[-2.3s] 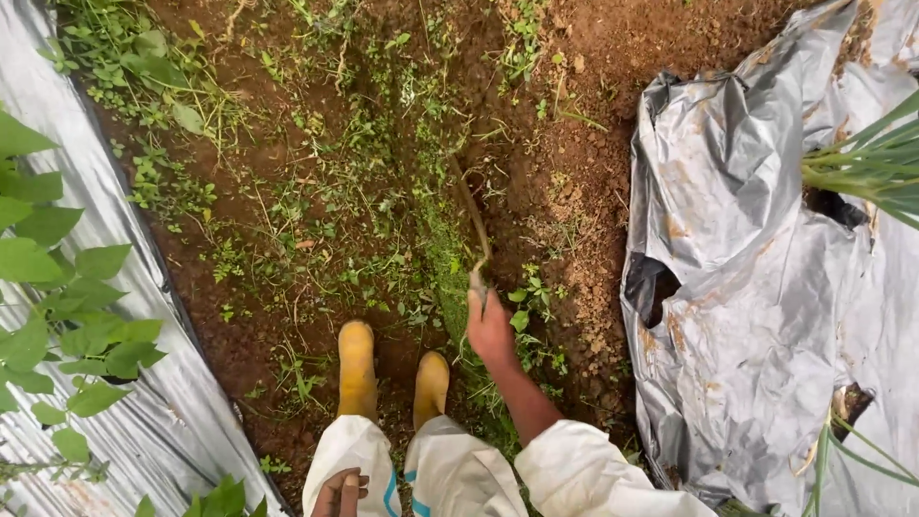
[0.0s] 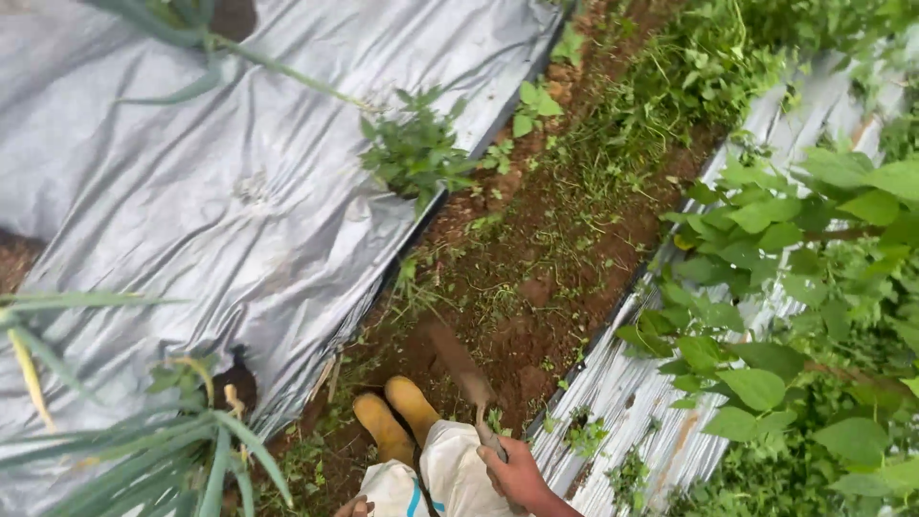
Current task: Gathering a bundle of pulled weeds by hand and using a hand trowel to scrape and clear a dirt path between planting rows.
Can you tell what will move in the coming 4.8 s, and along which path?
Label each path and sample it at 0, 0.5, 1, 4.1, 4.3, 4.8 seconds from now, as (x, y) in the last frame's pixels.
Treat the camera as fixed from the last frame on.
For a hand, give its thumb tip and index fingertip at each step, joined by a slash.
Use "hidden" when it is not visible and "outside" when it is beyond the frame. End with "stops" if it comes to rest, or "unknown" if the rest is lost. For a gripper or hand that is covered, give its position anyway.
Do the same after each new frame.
hand trowel with wooden handle: (468, 376) (523, 350) (527, 312) (676, 216) (679, 203) (651, 204)
right hand: (480, 447)/(493, 463) (499, 403)/(508, 404) (524, 338)/(513, 331) (680, 227)/(673, 251) (675, 219)/(672, 235) (642, 217)/(633, 226)

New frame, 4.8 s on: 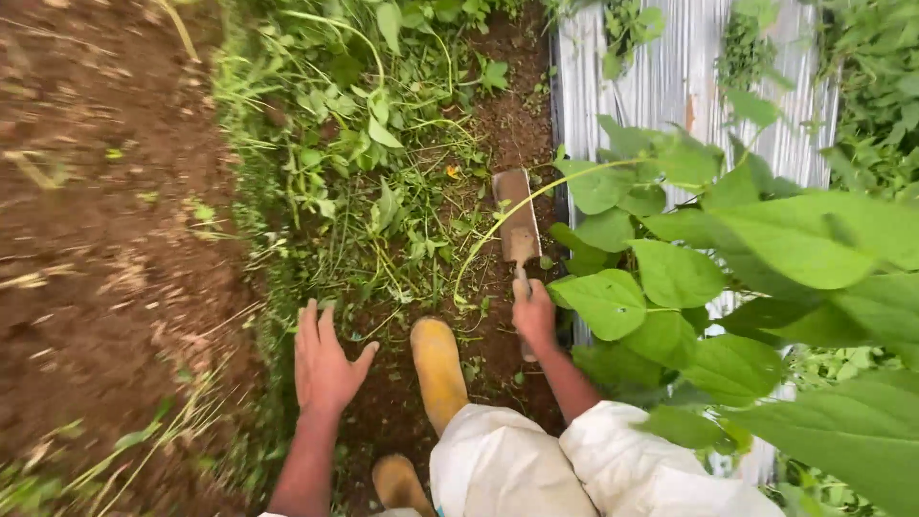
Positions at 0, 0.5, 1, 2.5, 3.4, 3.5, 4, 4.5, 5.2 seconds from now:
hand trowel with wooden handle: (520, 233) (441, 223) (475, 217) (412, 209) (403, 221) (417, 209) (472, 211) (460, 216) (443, 232)
bundle of pulled green weeds: (381, 213) (383, 207) (366, 225) (350, 230) (357, 234) (353, 231) (370, 247) (386, 248) (387, 250)
left hand: (370, 345)/(326, 303) (385, 259)/(346, 208) (353, 258)/(338, 235) (338, 248)/(330, 236) (346, 244)/(338, 232) (348, 243)/(339, 232) (379, 265)/(339, 235) (380, 269)/(350, 248) (393, 267)/(350, 238)
right hand: (517, 283)/(516, 290) (456, 257)/(453, 269) (470, 254)/(464, 267) (424, 254)/(424, 261) (418, 265)/(418, 270) (436, 254)/(435, 255) (468, 266)/(468, 269) (462, 265)/(466, 267) (452, 274)/(455, 278)

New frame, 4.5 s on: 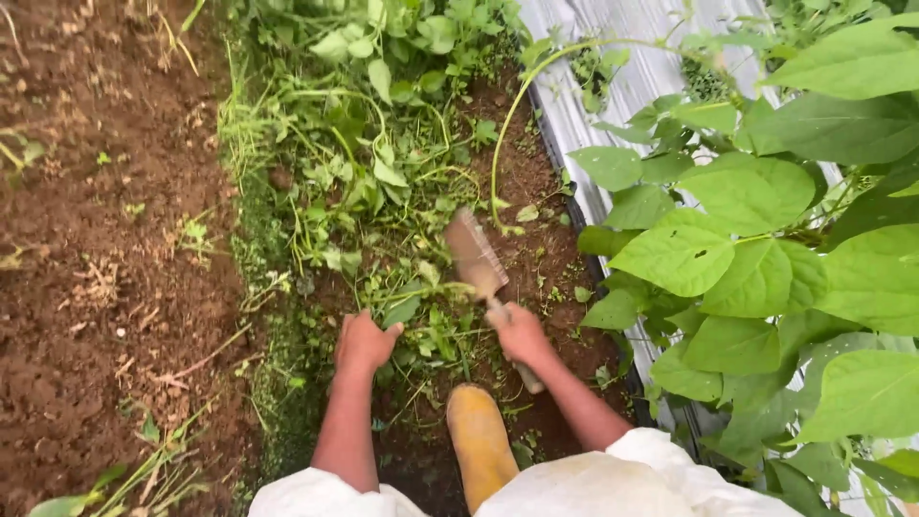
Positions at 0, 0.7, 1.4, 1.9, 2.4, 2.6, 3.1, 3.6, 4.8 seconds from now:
hand trowel with wooden handle: (481, 267) (466, 286) (476, 250) (480, 234) (475, 292) (414, 389) (442, 221) (396, 315) (392, 325)
bundle of pulled green weeds: (406, 302) (408, 297) (413, 306) (408, 308) (400, 314) (400, 314) (407, 206) (400, 204) (400, 204)
left hand: (403, 331)/(367, 317) (417, 321)/(366, 303) (420, 324)/(368, 309) (406, 323)/(368, 311) (331, 282)/(330, 264) (302, 271)/(307, 252) (291, 273)/(294, 260) (271, 277)/(285, 258) (279, 271)/(298, 252)
right hand: (494, 318)/(499, 325) (485, 330)/(489, 338) (487, 288)/(498, 291) (481, 281)/(480, 289) (505, 340)/(505, 348) (464, 393)/(485, 383) (459, 257)/(477, 274) (440, 324)/(460, 328) (430, 336)/(452, 338)

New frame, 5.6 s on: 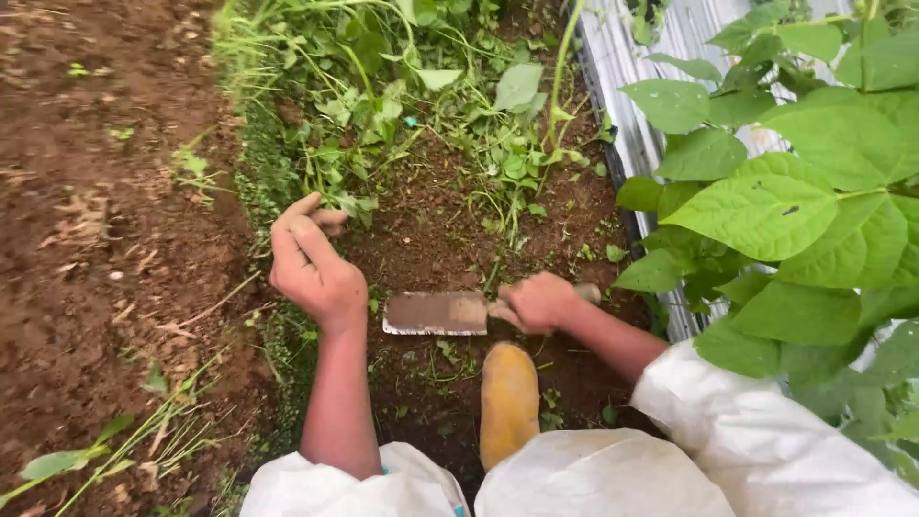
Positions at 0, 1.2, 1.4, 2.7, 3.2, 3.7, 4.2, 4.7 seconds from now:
hand trowel with wooden handle: (445, 313) (409, 209) (384, 240) (446, 159) (390, 215) (388, 202) (393, 249) (326, 184)
bundle of pulled green weeds: (424, 136) (424, 136) (424, 136) (351, 175) (344, 179) (349, 152) (388, 88) (388, 88)
left hand: (292, 216)/(317, 195) (255, 220)/(271, 192) (262, 214)/(274, 185) (374, 245)/(347, 244) (362, 244)/(374, 255) (350, 219)/(359, 221) (272, 200)/(273, 171) (239, 227)/(196, 195)
right hand: (492, 307)/(514, 307) (441, 238)/(460, 251) (424, 245)/(444, 255) (457, 234)/(465, 219) (419, 265)/(419, 247) (415, 258)/(419, 240) (427, 298)/(424, 304) (366, 229)/(375, 240)

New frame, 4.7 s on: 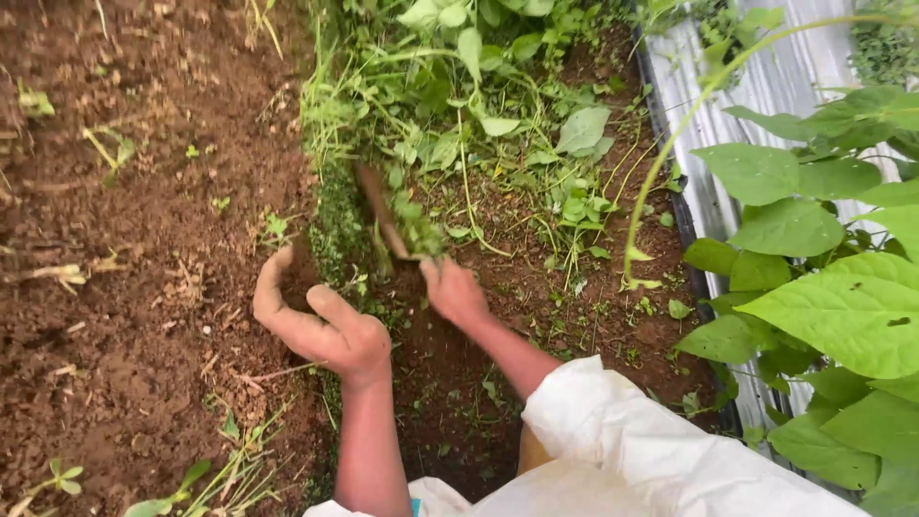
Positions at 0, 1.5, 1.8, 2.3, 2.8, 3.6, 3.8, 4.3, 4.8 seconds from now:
hand trowel with wooden handle: (386, 223) (424, 327) (467, 272) (448, 299) (514, 302) (590, 223) (640, 186) (590, 154) (570, 118)
bundle of pulled green weeds: (438, 172) (438, 172) (438, 172) (438, 172) (438, 172) (438, 172) (438, 172) (438, 172) (512, 3)
left hand: (309, 287)/(274, 257) (301, 292)/(272, 257) (300, 299)/(269, 264) (311, 289)/(281, 258) (327, 269)/(291, 240) (407, 236)/(385, 223) (415, 233)/(391, 224) (420, 150)/(385, 174) (463, 123)/(419, 122)
right hand: (420, 268)/(428, 276) (477, 358)/(490, 360) (498, 317)/(511, 325) (501, 304)/(514, 303) (557, 365)/(566, 364) (578, 285)/(588, 257) (593, 259)/(615, 237) (572, 225)/(588, 204) (561, 173)/(579, 151)

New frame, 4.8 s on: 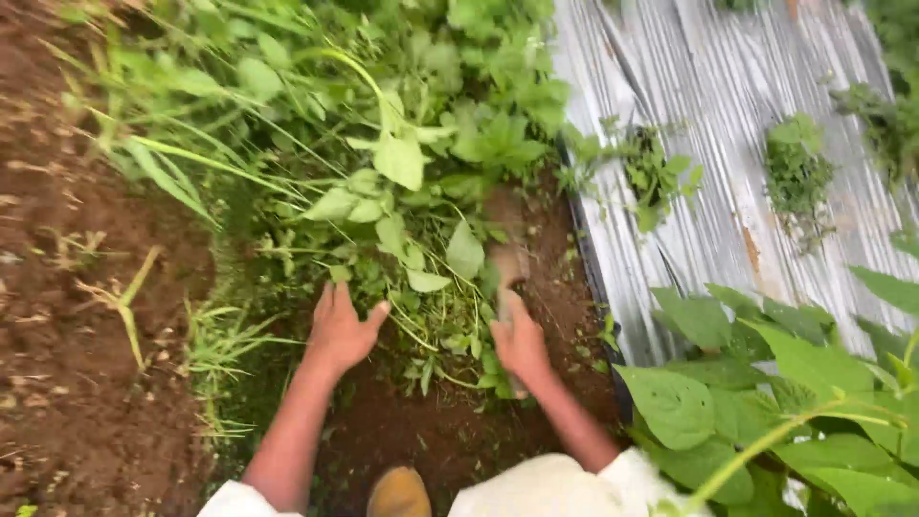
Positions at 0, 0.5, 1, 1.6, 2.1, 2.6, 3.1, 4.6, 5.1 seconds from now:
hand trowel with wooden handle: (507, 258) (557, 230) (492, 273) (502, 311) (530, 248) (525, 234) (491, 276) (532, 284) (421, 363)
bundle of pulled green weeds: (416, 280) (423, 276) (422, 272) (420, 277) (423, 270) (419, 267) (421, 262) (402, 225) (398, 229)
left hand: (390, 303)/(346, 286) (391, 307)/(355, 286) (392, 299)/(359, 286) (395, 313)/(361, 298) (387, 306)/(361, 297) (382, 308)/(364, 299) (379, 310)/(365, 302) (365, 263)/(345, 258) (321, 255)/(309, 219)
right hand: (500, 320)/(518, 290) (523, 310)/(537, 285) (482, 317)/(492, 288) (493, 367)/(507, 335) (500, 323)/(524, 298) (492, 319)/(509, 293) (481, 323)/(493, 293) (537, 367)/(540, 366) (468, 377)/(479, 368)

